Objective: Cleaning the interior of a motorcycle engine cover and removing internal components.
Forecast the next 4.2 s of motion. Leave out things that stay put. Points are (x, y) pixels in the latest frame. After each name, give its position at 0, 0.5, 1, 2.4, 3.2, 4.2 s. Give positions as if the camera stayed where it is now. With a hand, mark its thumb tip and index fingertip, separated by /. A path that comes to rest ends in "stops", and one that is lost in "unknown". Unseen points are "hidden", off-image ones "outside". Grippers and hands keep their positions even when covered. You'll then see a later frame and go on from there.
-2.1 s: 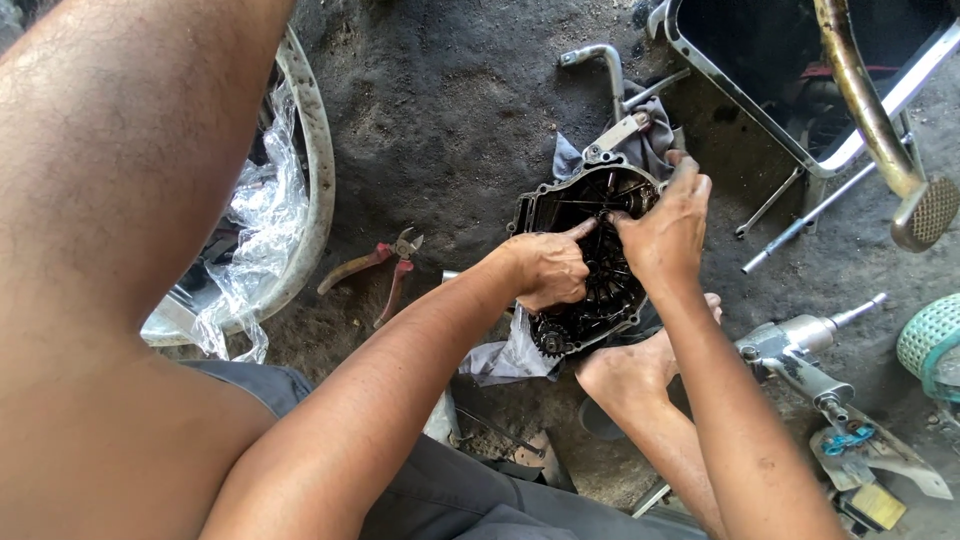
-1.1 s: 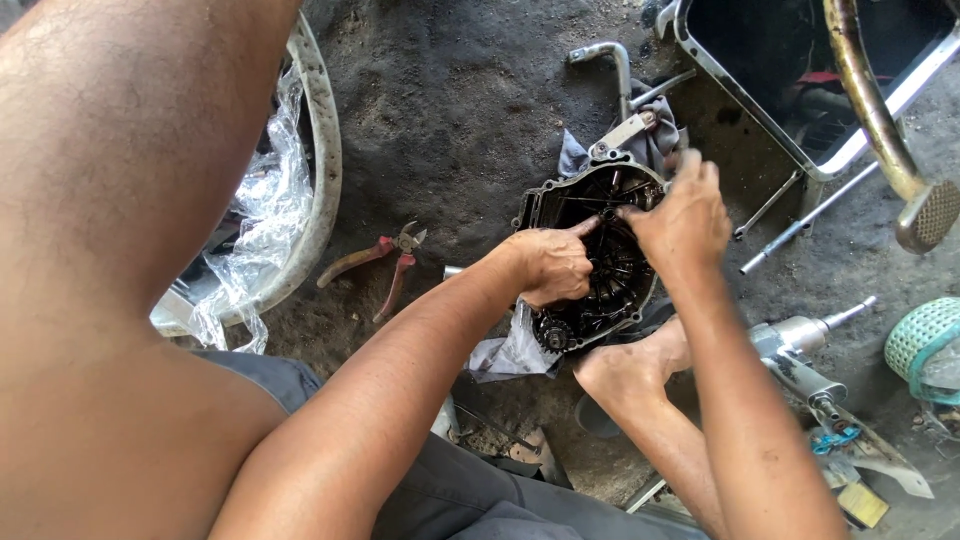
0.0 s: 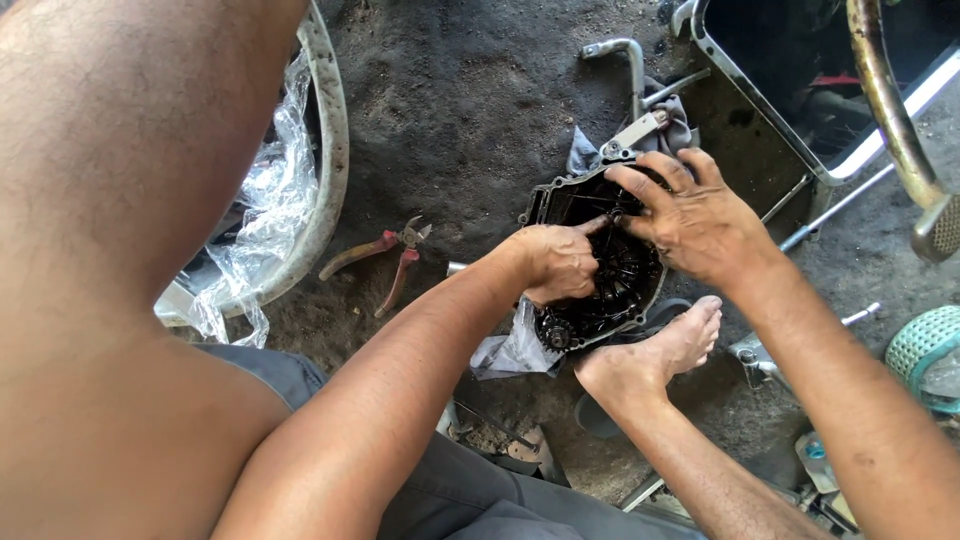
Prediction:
oily motorcycle engine cover: (597, 258) (593, 259) (583, 261) (582, 294) (582, 294) (559, 267)
small dark metal engine part: hidden hidden hidden (764, 369) (807, 498) (593, 228)
left hand: (548, 287)/(564, 281) (552, 282)/(562, 280) (581, 264)/(557, 260) (770, 377)/(752, 357) (817, 516)/(807, 513) (592, 233)/(595, 226)
right hand: (658, 221)/(652, 229) (627, 217)/(640, 224) (605, 215)/(614, 224) (773, 367)/(762, 359) (808, 492)/(786, 485) (602, 229)/(612, 226)

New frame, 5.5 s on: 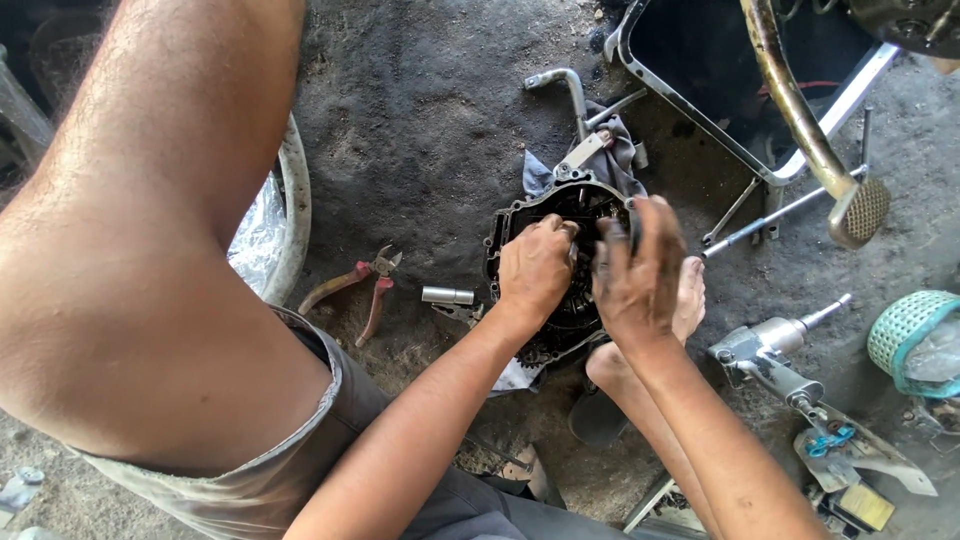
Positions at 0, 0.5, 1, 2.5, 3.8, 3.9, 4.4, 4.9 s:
left hand: (567, 238)/(573, 236) (566, 235)/(575, 229) (569, 235)/(573, 229) (547, 255)/(560, 235) (553, 278)/(555, 272) (552, 279)/(554, 273) (553, 276)/(562, 258) (556, 276)/(564, 258)
right hand: (608, 235)/(617, 205) (599, 235)/(597, 230) (600, 231)/(596, 221) (594, 225)/(591, 213) (594, 218)/(591, 213) (600, 211)/(591, 212) (596, 205)/(592, 212) (589, 217)/(594, 221)

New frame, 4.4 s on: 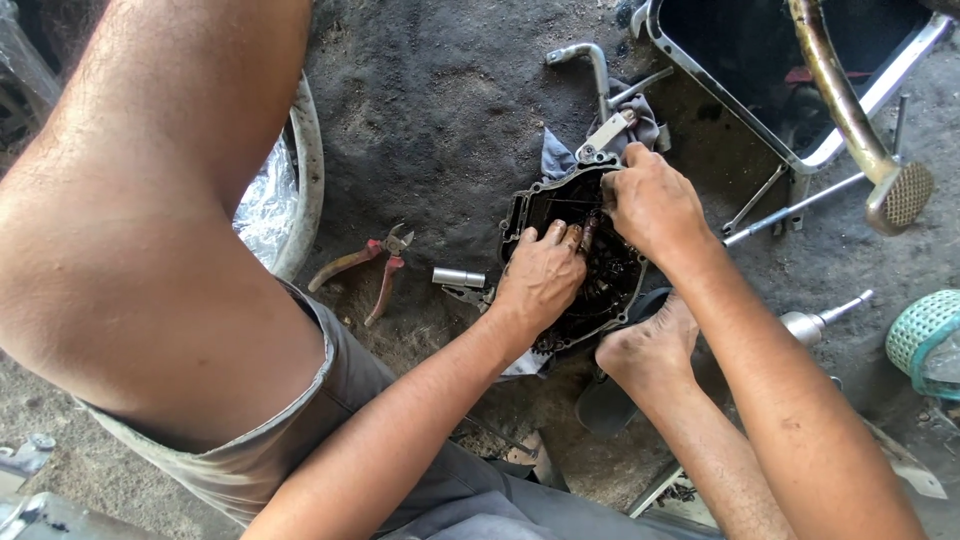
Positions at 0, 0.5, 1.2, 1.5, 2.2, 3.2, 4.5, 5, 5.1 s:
left hand: (568, 266)/(578, 247) (571, 266)/(580, 248) (563, 262)/(569, 257) (558, 258)/(565, 258) (567, 248)/(577, 230) (566, 249)/(578, 227) (569, 256)/(574, 240) (560, 249)/(577, 242) (571, 250)/(592, 244)
right hand: (616, 193)/(611, 201) (608, 205)/(613, 210) (603, 210)/(613, 228) (615, 219)/(608, 222) (598, 209)/(609, 214) (608, 215)/(610, 218) (613, 215)/(609, 217) (671, 232)/(681, 213) (691, 265)/(706, 242)

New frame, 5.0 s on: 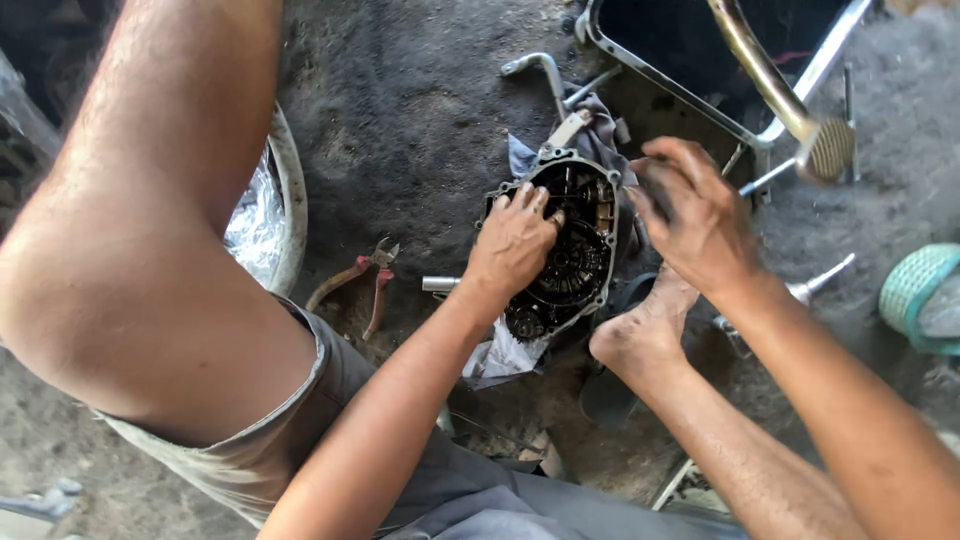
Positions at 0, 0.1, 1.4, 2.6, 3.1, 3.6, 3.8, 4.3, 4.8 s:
oily motorcycle engine cover: (555, 247) (556, 249) (558, 324) (558, 324) (558, 324) (551, 287) (545, 275) (543, 262) (543, 263)
small silver combination wrench: hidden hidden hidden (741, 253) (678, 380) (648, 294) (590, 273) (572, 243) (577, 241)
grey cloth rag: (502, 355) (502, 355) (506, 377) (523, 381) stops
left hand: (535, 225)/(552, 217) (544, 223)/(565, 216) (499, 413)/(492, 418) (575, 481)/(581, 465) (639, 407)/(617, 431) (528, 274)/(528, 270) (522, 259)/(526, 254) (510, 262)/(531, 244) (506, 255)/(529, 236)
right hand: (635, 192)/(640, 172) (657, 221)/(666, 195) (518, 397)/(532, 394) (723, 273)/(740, 287) (659, 383)/(642, 382) (624, 288)/(628, 280) (588, 283)/(579, 267) (576, 257)/(564, 239) (572, 251)/(580, 244)

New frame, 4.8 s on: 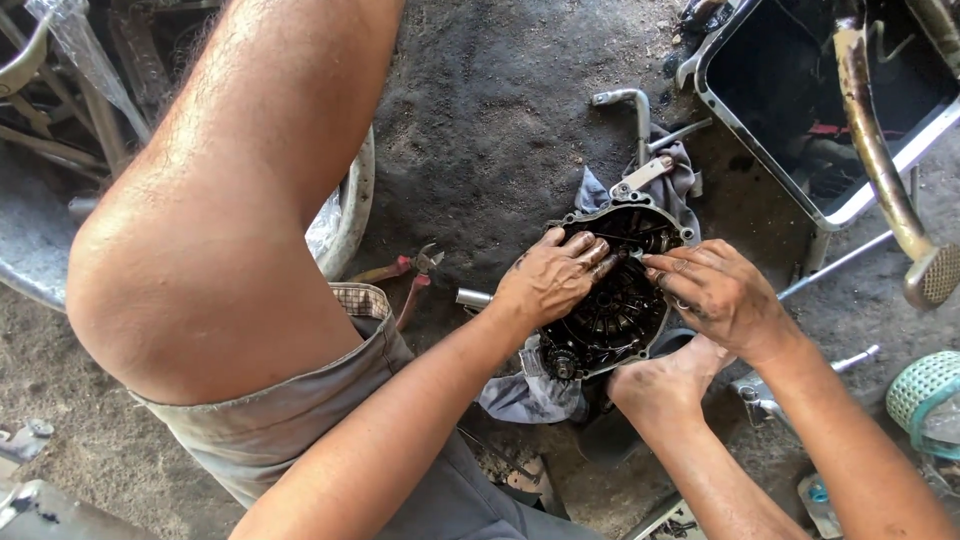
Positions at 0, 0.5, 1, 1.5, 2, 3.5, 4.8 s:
small silver combination wrench: (660, 279) (646, 262) (648, 260) (651, 253) (654, 251) (659, 242) (651, 247)
left hand: (573, 275)/(598, 261) (575, 273)/(600, 259) (588, 272)/(612, 245) (565, 268)/(593, 258) (580, 271)/(605, 252) stops
right hand: (655, 288)/(659, 282) (655, 277)/(659, 280) (675, 274)/(661, 276) (658, 270)/(662, 274) (655, 264)/(660, 271) (660, 249)/(657, 245) (646, 255)/(649, 247)

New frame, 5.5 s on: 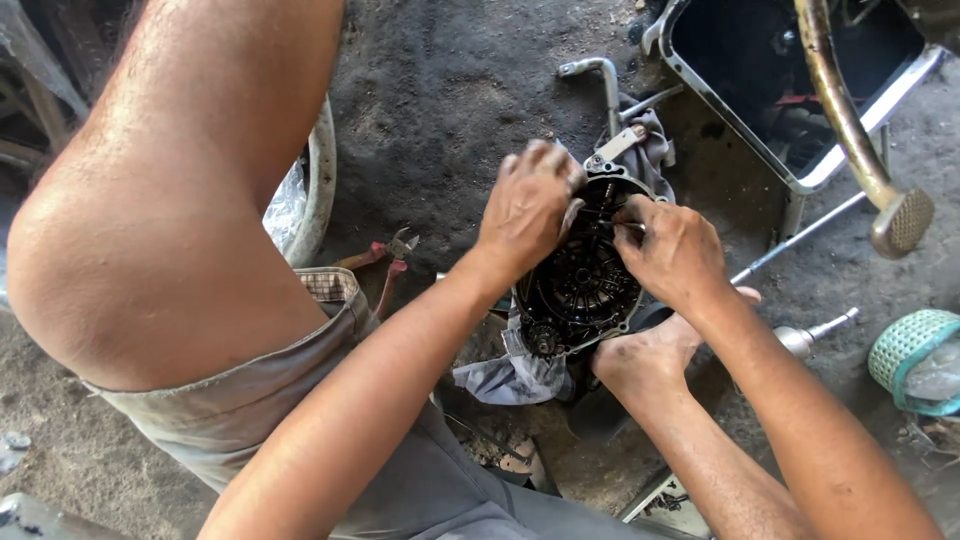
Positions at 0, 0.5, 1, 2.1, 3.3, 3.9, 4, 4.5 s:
left hand: (578, 194)/(574, 185) (574, 247)/(566, 247) (577, 243)/(585, 231) (556, 264)/(574, 248) (557, 257)/(585, 237) stops

